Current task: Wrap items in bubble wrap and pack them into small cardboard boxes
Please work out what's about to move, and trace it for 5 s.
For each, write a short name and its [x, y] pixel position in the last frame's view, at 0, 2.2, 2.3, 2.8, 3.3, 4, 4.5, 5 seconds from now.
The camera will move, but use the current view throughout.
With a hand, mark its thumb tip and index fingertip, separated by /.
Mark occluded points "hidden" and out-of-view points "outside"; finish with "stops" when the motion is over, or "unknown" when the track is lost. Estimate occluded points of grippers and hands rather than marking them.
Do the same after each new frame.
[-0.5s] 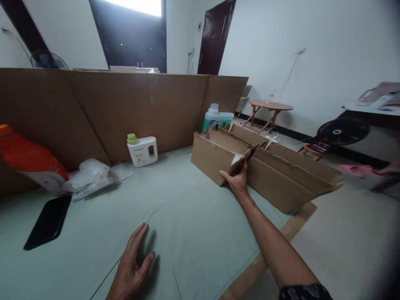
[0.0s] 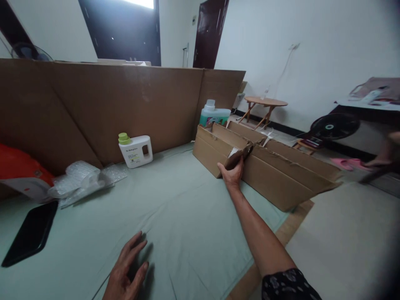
cardboard box with red snack bag: outside outside outside outside outside [111, 236] [102, 247] [94, 251]
bubble wrap strip: [83, 175] [83, 175] [83, 175] [83, 175] [83, 175] [83, 175] [78, 160] [164, 185]
left hand: [143, 259]/[147, 242] outside outside unknown
right hand: [218, 164]/[240, 155] [100, 298]/[79, 298] [94, 294]/[76, 293] unknown

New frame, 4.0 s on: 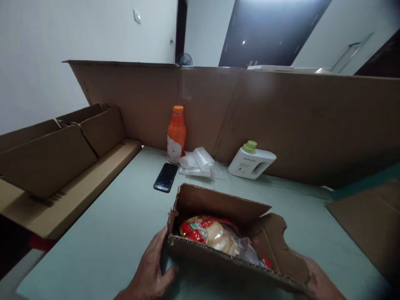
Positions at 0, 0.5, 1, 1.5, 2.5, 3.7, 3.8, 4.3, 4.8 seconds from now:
cardboard box with red snack bag: [228, 240] [222, 243] [212, 239] [215, 218] [224, 219] [227, 195] stops
bubble wrap strip: [204, 158] [214, 154] [318, 243] [318, 243] [318, 243] outside outside [235, 269] [232, 238]
left hand: [173, 263]/[169, 227] [171, 255]/[168, 232] [170, 262]/[163, 242] [185, 237]/[177, 225] [185, 242]/[178, 220] outside/[217, 283] outside/[217, 284] [194, 216]/[184, 188] [188, 211]/[181, 195]

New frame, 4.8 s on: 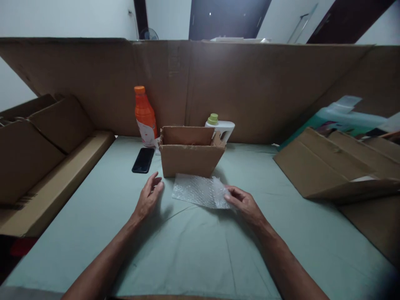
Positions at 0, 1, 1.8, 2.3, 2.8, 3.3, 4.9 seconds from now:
bubble wrap strip: [200, 192] [192, 269] [187, 260] [185, 235] [185, 235] [182, 233] [181, 248]
right hand: [222, 194]/[221, 194] outside outside/[206, 291] [202, 261]/[204, 239] [198, 275]/[189, 271] [197, 270]/[188, 262] [187, 261]/[180, 244]

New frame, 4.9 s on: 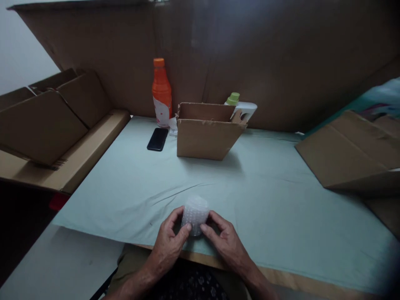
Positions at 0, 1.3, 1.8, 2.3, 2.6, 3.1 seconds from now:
cardboard box with red snack bag: [208, 132] [213, 164] [207, 161] [203, 165] [199, 185] [304, 209]
bubble wrap strip: [196, 216] hidden [185, 154] stops
left hand: [189, 224]/[189, 208] [173, 174]/[185, 173] [166, 177]/[167, 156] [187, 181]/[179, 169] [174, 198]/[166, 186] [250, 205]/[245, 189]

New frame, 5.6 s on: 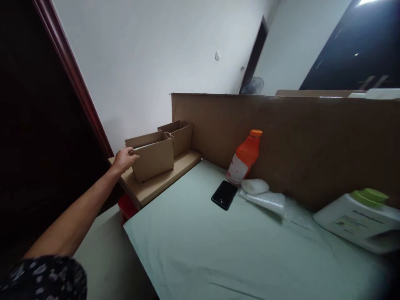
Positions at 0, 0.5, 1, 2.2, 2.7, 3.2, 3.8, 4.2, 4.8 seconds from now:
cardboard box with white product package: [152, 156] [215, 264] outside [361, 256] [345, 254] stops
long rolled bubble wrap strip: [254, 186] [254, 186] [254, 186] [254, 186] [247, 182] [236, 293] outside outside outside
left hand: [139, 156]/[137, 156] [154, 252]/[151, 220] [223, 295]/[223, 273] [244, 219]/[257, 206] [240, 182]/[241, 182] [240, 278]/[234, 269] outside [236, 268]/[228, 244] outside/[264, 288]

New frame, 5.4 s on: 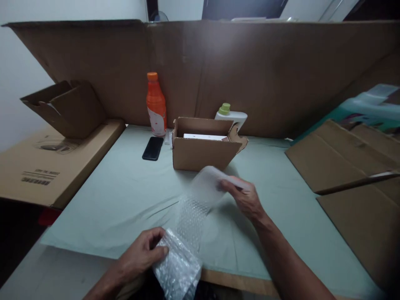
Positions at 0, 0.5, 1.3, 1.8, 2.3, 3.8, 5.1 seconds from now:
long rolled bubble wrap strip: [191, 225] [192, 217] [192, 217] [189, 217] [190, 215] [193, 213] [188, 197]
left hand: [171, 248]/[170, 247] [171, 210]/[169, 199] [162, 211]/[165, 206] [161, 256]/[168, 229] [169, 243]/[170, 217] [173, 242]/[189, 234] [179, 223]/[183, 207]
right hand: [219, 180]/[216, 183] [227, 175]/[232, 167] [221, 212]/[215, 210] [200, 254]/[187, 250] [198, 234]/[203, 234] [205, 177]/[203, 180] [199, 247]/[191, 235]

